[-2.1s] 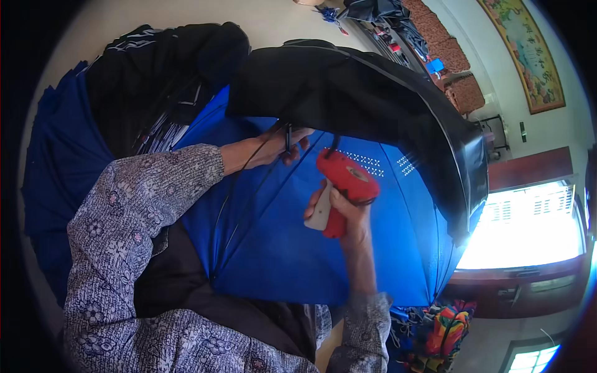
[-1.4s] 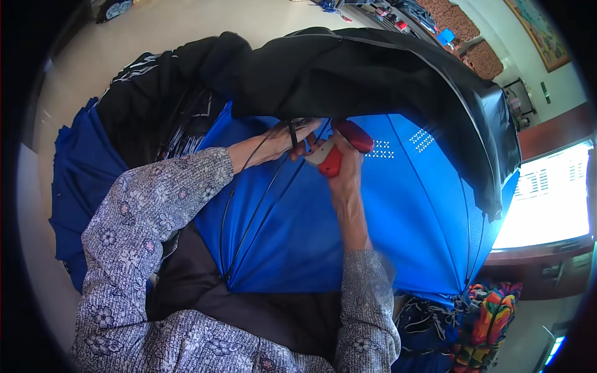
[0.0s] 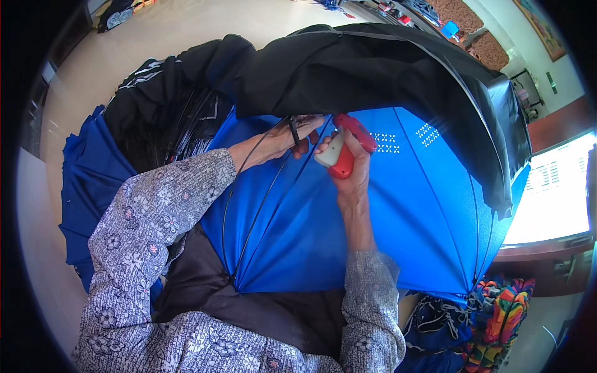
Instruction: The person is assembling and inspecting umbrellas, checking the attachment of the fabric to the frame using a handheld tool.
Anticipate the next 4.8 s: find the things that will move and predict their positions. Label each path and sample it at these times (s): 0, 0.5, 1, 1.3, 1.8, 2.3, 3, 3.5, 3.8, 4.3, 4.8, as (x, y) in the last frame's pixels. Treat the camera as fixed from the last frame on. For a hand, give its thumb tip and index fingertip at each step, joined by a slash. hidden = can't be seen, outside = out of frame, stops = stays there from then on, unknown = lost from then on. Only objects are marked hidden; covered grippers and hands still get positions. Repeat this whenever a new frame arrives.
red tagging gun: (348, 143) (352, 139) (349, 139) (352, 135) (353, 136) (336, 205) (331, 198) (327, 194) (329, 195) (330, 189) (410, 259)
open blue and black umbrella: (371, 164) (371, 164) (370, 164) (369, 164) (370, 163) (383, 146) (378, 145) (379, 146) (379, 146) (378, 144) (390, 109)
left hand: (327, 120)/(322, 131) (325, 120)/(322, 127) (320, 120)/(321, 122) (322, 119)/(323, 122) (323, 113)/(325, 123) (303, 172)/(311, 193) (301, 176)/(295, 200) (303, 181)/(295, 206) (304, 179)/(295, 205) (307, 181)/(296, 205) (295, 203)/(308, 191)
right hand: (349, 129)/(338, 125) (348, 127)/(339, 122) (347, 128)/(336, 126) (342, 126)/(337, 126) (340, 123)/(336, 122) (326, 202)/(320, 196) (326, 198)/(310, 194) (322, 195)/(306, 192) (323, 195)/(309, 192) (311, 192)/(304, 192) (402, 291)/(382, 211)

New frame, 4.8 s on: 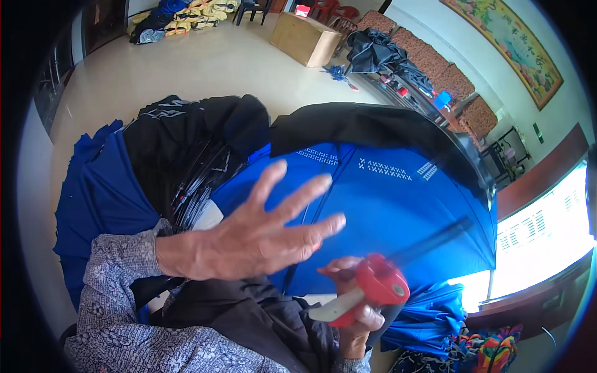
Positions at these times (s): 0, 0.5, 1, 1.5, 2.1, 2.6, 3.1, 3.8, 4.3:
red tagging gun: (372, 287) (356, 309) (230, 295) (233, 297) (243, 296) (260, 275) (239, 302) (227, 319) (244, 300)
left hand: (293, 246)/(304, 237) (293, 266)/(318, 255) (238, 311)/(264, 290) (242, 295)/(263, 274) (240, 308)/(267, 282) (248, 301)/(273, 283) (252, 294)/(273, 273) (260, 292)/(281, 277) (270, 311)/(300, 285)
right hand: (366, 308)/(354, 256) (320, 341)/(339, 267) (222, 310)/(227, 276) (224, 315)/(227, 286) (233, 311)/(238, 284) (240, 296)/(246, 271) (223, 315)/(230, 283) (225, 328)/(229, 298) (230, 316)/(236, 289)

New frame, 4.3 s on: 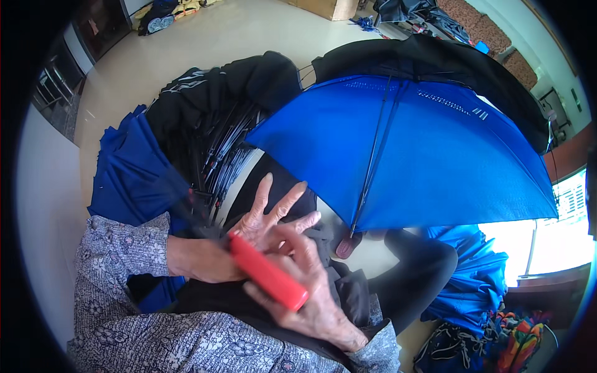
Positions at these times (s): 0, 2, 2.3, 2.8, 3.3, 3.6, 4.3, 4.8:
red tagging gun: (267, 272) (288, 282) (293, 274) (360, 283) (449, 272) (416, 270) (411, 283) (449, 280)
open blue and black umbrella: (412, 132) (412, 132) (412, 132) (412, 132) (418, 143) (406, 151) stops
left hand: (297, 285)/(333, 253) (242, 154)/(322, 197) (245, 150)/(325, 192) (357, 133)/(354, 144) (323, 153)/(328, 141) (298, 176)/(308, 161) (302, 181)/(312, 165) (305, 184)/(315, 176)
right hand: (250, 291)/(257, 260) (259, 299)/(268, 266) (262, 296)/(273, 264) (319, 315)/(324, 270) (424, 291)/(422, 250) (383, 281)/(397, 262) (383, 289)/(391, 282) (417, 280)/(430, 269)

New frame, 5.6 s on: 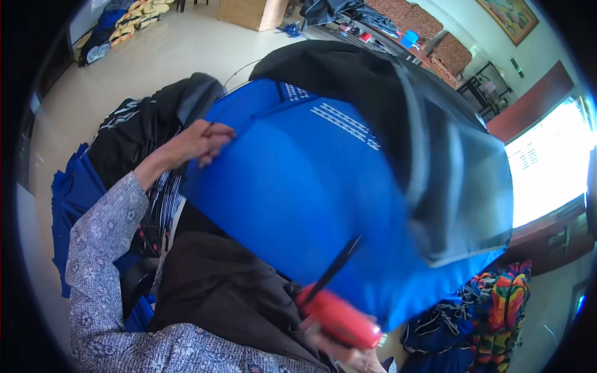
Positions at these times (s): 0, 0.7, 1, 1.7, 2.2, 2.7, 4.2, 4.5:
red tagging gun: (340, 318) (261, 266) (262, 271) (258, 298) (341, 249) (346, 153) (336, 158) (336, 157)
open blue and black umbrella: (359, 168) (345, 148) (343, 149) (347, 156) (335, 162) (328, 163) (343, 171) (346, 171)
left hand: (224, 142)/(232, 137) (228, 165)/(232, 124) (244, 180)/(252, 163) (283, 119)/(290, 129) (309, 132)/(313, 137) (314, 138)/(317, 145) (315, 146)/(315, 145) (314, 140)/(317, 144)
right hand: (314, 327)/(323, 308) (251, 283)/(256, 262) (248, 288)/(255, 267) (247, 309)/(252, 290) (334, 243)/(318, 247) (334, 144)/(336, 147) (328, 150)/(325, 154) (325, 149)/(322, 154)

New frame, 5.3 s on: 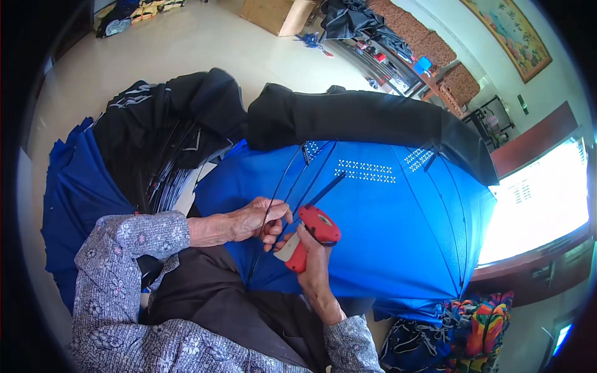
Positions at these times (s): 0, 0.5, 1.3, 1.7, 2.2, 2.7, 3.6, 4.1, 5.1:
red tagging gun: (312, 233) (312, 230) (313, 227) (311, 232) (512, 267) (251, 256) (322, 242) (325, 249) (361, 177)
open blue and black umbrella: (353, 193) (352, 192) (351, 193) (347, 190) (374, 188) (353, 199) (354, 182) (360, 188) (346, 199)
left hand: (288, 204)/(288, 222) (288, 207)/(281, 224) (287, 218)/(282, 229) (290, 221)/(281, 231) (265, 132)/(250, 146) (283, 153)/(297, 105) (312, 123)/(317, 134) (331, 139)/(331, 148) (333, 160)/(334, 165)
right hand: (303, 225)/(300, 222) (311, 226)/(297, 226) (307, 224)/(294, 225) (303, 228)/(293, 229) (492, 265)/(480, 237) (237, 264)/(235, 262) (308, 245)/(306, 239) (311, 251)/(309, 247) (351, 170)/(350, 171)

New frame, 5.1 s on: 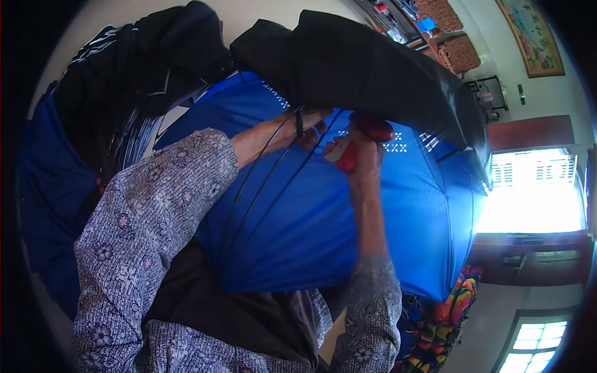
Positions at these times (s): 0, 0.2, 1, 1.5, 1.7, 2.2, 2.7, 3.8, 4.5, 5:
red tagging gun: (363, 136) (354, 133) (356, 142) (341, 150) (356, 153) (354, 155) (348, 156) (346, 159) (344, 155) (348, 154)
open blue and black umbrella: (340, 159) (340, 158) (336, 166) (337, 167) (338, 169) (336, 171) (338, 171) (337, 172) (337, 172) (342, 169)
left hand: (331, 111)/(329, 115) (331, 113)/(329, 119) (335, 114)/(334, 122) (331, 121)/(327, 127) (335, 120)/(332, 128) (338, 123)/(334, 130) (333, 126)/(333, 130) (333, 125)/(332, 132) (332, 127)/(332, 130) (328, 116)/(327, 125)
right hand: (353, 127)/(349, 126) (344, 126)/(341, 125) (345, 134)/(344, 134) (333, 138)/(328, 135) (346, 141)/(344, 140) (349, 142)/(343, 138) (349, 140)/(338, 134) (348, 146)/(338, 140) (350, 139)/(339, 133) (345, 140)/(335, 138)

